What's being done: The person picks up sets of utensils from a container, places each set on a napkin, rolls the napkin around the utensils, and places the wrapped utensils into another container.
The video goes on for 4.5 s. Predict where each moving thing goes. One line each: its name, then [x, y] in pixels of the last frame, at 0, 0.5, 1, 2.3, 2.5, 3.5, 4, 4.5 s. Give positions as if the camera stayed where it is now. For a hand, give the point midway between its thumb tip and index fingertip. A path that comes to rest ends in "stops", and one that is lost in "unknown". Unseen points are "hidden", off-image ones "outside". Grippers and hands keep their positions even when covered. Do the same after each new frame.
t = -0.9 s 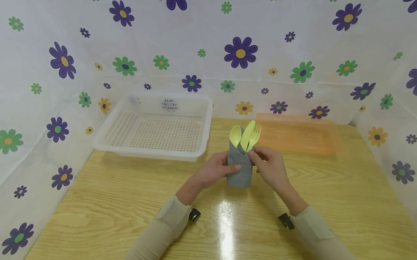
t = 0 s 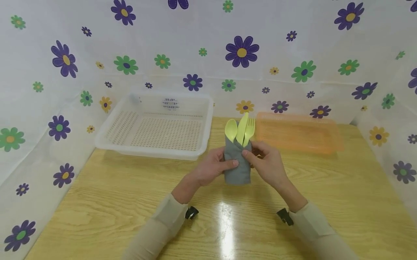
gray napkin bundle with yellow-green utensils: [238, 152] [217, 131] [191, 115] [191, 132] [192, 134] stops
left hand: [231, 156] [212, 137] [187, 121] [185, 137] [185, 138] [179, 137] [184, 142] [184, 141]
right hand: [235, 147] [215, 130] [201, 128] [198, 137] stops

